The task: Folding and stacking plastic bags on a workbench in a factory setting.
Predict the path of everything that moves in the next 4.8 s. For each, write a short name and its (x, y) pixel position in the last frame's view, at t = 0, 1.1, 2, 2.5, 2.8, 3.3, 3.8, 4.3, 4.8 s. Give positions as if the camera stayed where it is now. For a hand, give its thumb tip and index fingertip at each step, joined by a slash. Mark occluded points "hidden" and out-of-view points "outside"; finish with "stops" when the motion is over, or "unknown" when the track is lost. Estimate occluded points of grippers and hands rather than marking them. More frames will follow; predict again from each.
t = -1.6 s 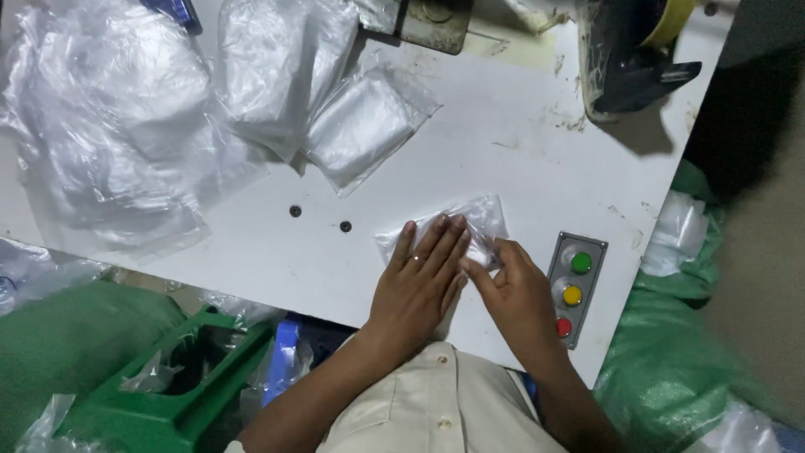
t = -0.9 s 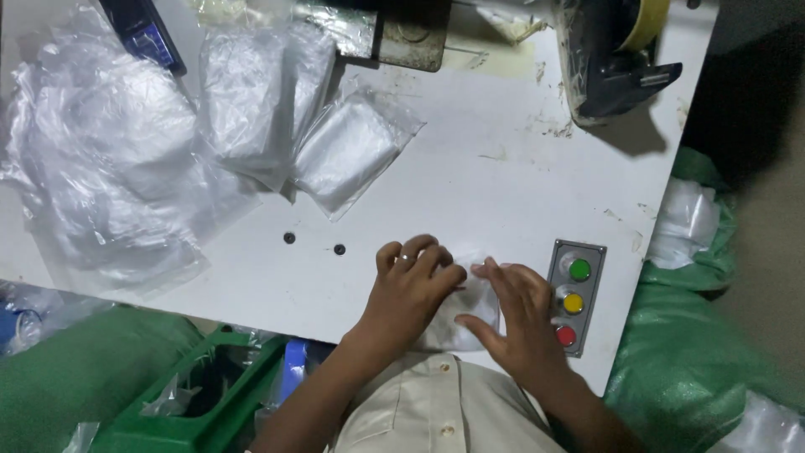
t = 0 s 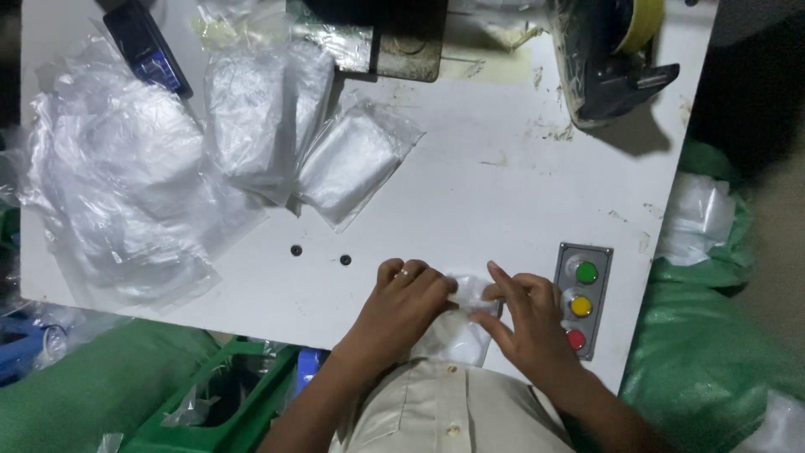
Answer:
small packet of folded plastic bags: (460, 320) (449, 336) (409, 288) (446, 260) (518, 323) (753, 214) hidden hidden hidden
stack of clear plastic bags: hidden hidden outside outside outside outside outside outside (544, 189)
stack of clear plastic bags: hidden hidden outside outside outside outside outside outside (281, 144)
left hand: (445, 300)/(447, 293) (439, 304)/(424, 307) (411, 322)/(406, 327) (480, 304)/(475, 308) (497, 305)/(485, 300) (386, 236)/(398, 237) outside outside (278, 215)/(262, 164)
right hand: (475, 319)/(494, 268) (459, 315)/(468, 307) (670, 45)/(692, 79) (481, 285)/(493, 309) (516, 302)/(529, 250) (728, 251)/(757, 238) (540, 18)/(551, 2) outside (547, 235)/(574, 211)

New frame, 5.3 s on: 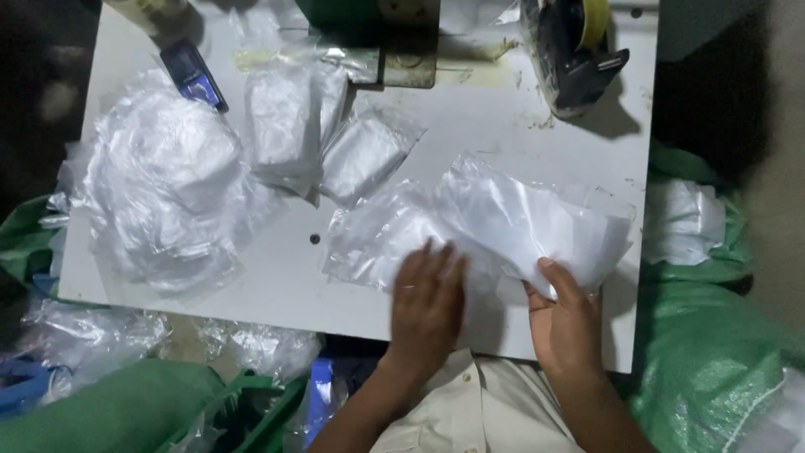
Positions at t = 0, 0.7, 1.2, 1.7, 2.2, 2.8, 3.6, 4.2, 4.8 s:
stack of clear plastic bags: (535, 229) (536, 302) (481, 373) (497, 417) (485, 340) (489, 318) (488, 310) (477, 332) (479, 326)
single clear plastic bag: hidden hidden hidden hidden hidden hidden (224, 220) (424, 320) (444, 286)
left hand: (456, 284)/(462, 255) (538, 305)/(534, 312) (469, 398)/(429, 424) (458, 414)/(454, 400) (465, 339)/(474, 345) (444, 348)/(446, 290) (256, 225)/(254, 231) (410, 292)/(411, 307) (457, 300)/(445, 299)
right hand: (540, 263)/(572, 233) (570, 286)/(570, 244) (544, 354)/(551, 320) (514, 403)/(495, 384) (480, 372)/(495, 336) (483, 349)/(474, 312) (473, 327)/(479, 285) (465, 344)/(471, 330) (480, 338)/(473, 306)

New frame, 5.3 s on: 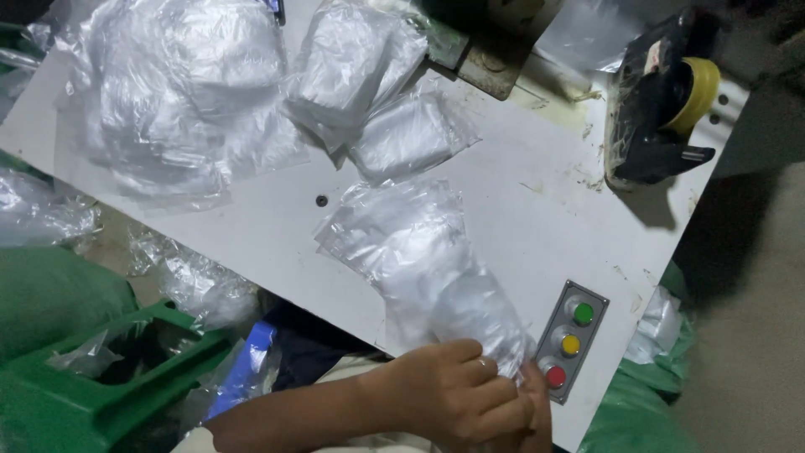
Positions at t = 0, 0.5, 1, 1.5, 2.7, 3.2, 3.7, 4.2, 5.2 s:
stack of clear plastic bags: (481, 322) (521, 300) (552, 249) stops
stack of clear plastic bags: (400, 245) (400, 245) (406, 260) (455, 316) (472, 330) (487, 330) (440, 351) (414, 325) (468, 290)
single clear plastic bag: (478, 317) (521, 297) (552, 249) stops
single clear plastic bag: hidden hidden hidden hidden hidden (288, 176) (373, 276) (401, 294) (466, 291)
left hand: (519, 392)/(516, 382) (517, 390)/(512, 389) (409, 263)/(333, 216) (408, 333)/(424, 319) (351, 235)/(347, 238) (293, 164)/(274, 173) (411, 309)/(400, 304) (436, 306)/(430, 324) (459, 332)/(474, 289)

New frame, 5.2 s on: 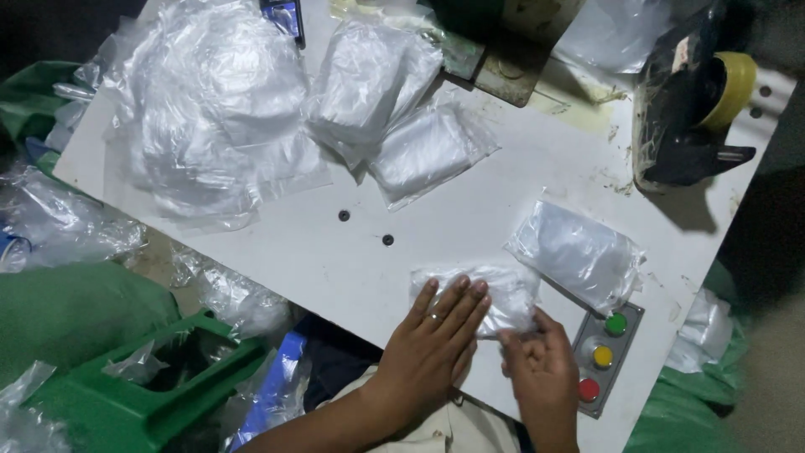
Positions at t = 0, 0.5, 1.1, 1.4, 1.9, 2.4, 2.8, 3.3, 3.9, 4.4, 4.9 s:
stack of clear plastic bags: (576, 254) (576, 254) (576, 254) (576, 254) (576, 254) (576, 254) (576, 254) (576, 254) (531, 281) (492, 296) (464, 334)
stack of clear plastic bags: (484, 298) (470, 299) (452, 374) (453, 373) (441, 316) (450, 322) (464, 321) (794, 387) hidden hidden hidden
single clear plastic bag: (576, 254) (576, 254) (576, 254) (576, 254) (576, 254) (576, 254) (576, 254) (576, 254) (531, 281) (492, 296) (464, 334)
single clear plastic bag: (484, 298) (470, 299) (452, 374) (453, 373) (441, 316) (450, 322) (464, 321) (794, 387) hidden hidden hidden
left hand: (478, 341)/(490, 297) (459, 300)/(459, 277) (453, 341)/(444, 332) (446, 335)/(441, 331) (442, 362)/(438, 353) (468, 368)/(462, 366) (486, 363)/(487, 358) (565, 309)/(569, 298) (531, 330)/(523, 298) (470, 288)/(481, 283) (454, 318)/(457, 308)
right hand: (518, 334)/(534, 308) (443, 377)/(465, 339) (472, 356)/(470, 330) (466, 348)/(469, 317) (734, 105)/(734, 141) (699, 218)/(685, 247) (500, 351)/(494, 369) (762, 385)/(787, 404) (571, 291)/(575, 290) (508, 303)/(512, 283) (466, 373)/(476, 331)

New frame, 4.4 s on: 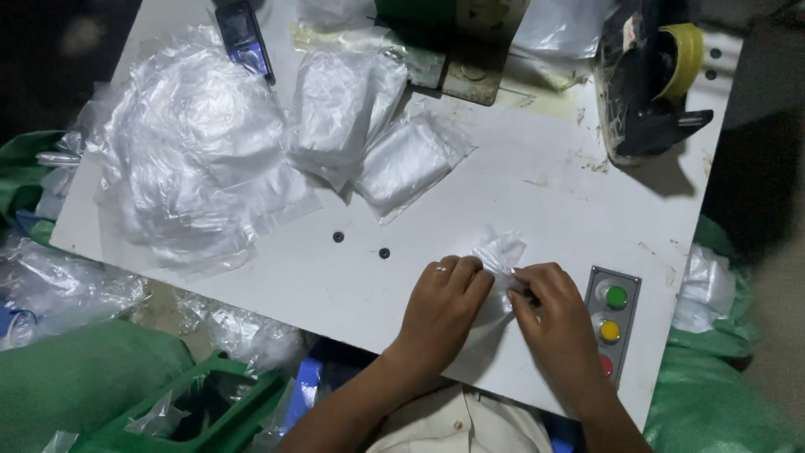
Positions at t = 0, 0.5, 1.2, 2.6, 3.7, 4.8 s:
stack of clear plastic bags: (494, 289) (474, 331) (444, 334) (450, 340) (502, 315) (802, 329)
single clear plastic bag: (494, 289) (474, 331) (444, 334) (450, 340) (502, 315) (802, 329)
left hand: (471, 286)/(481, 280) (461, 317)/(462, 308) (434, 324)/(445, 310) (435, 353)/(423, 353) (486, 345)/(482, 334) (485, 336)/(490, 323)
right hand: (510, 294)/(510, 274) (481, 369)/(484, 327) (450, 393)/(452, 351) (691, 145)/(709, 148) (510, 332)/(512, 347) (785, 331)/outside

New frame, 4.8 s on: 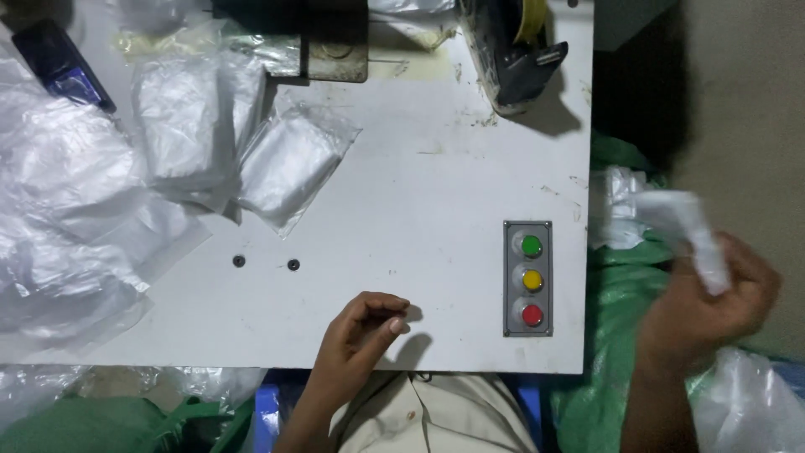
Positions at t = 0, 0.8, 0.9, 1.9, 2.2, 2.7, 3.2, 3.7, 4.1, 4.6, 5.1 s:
stack of clear plastic bags: (410, 8) (410, 8) (410, 8) (505, 191) (517, 214) (450, 392) (526, 276) (445, 404) (422, 424) (470, 309) (444, 326)
stack of clear plastic bags: outside outside outside (331, 239) (345, 232) (345, 240) stops
left hand: (399, 323)/(404, 308) outside/(65, 4) outside/(60, 1) (256, 214)/(276, 189) (320, 227)/(254, 171) (402, 447)/(408, 449) (438, 372)/(441, 347) (386, 450)/outside outside/(380, 404) (390, 369)/(368, 340) (389, 355)/(386, 329)
right hand: (671, 239)/(702, 241) outside/(450, 12) outside (510, 215)/(532, 181) (537, 251)/(586, 222) (481, 442)/(476, 384) (526, 307)/(532, 271) (481, 409)/(481, 368) (444, 411)/(427, 397) (475, 334)/(495, 299) (435, 371)/(437, 318)

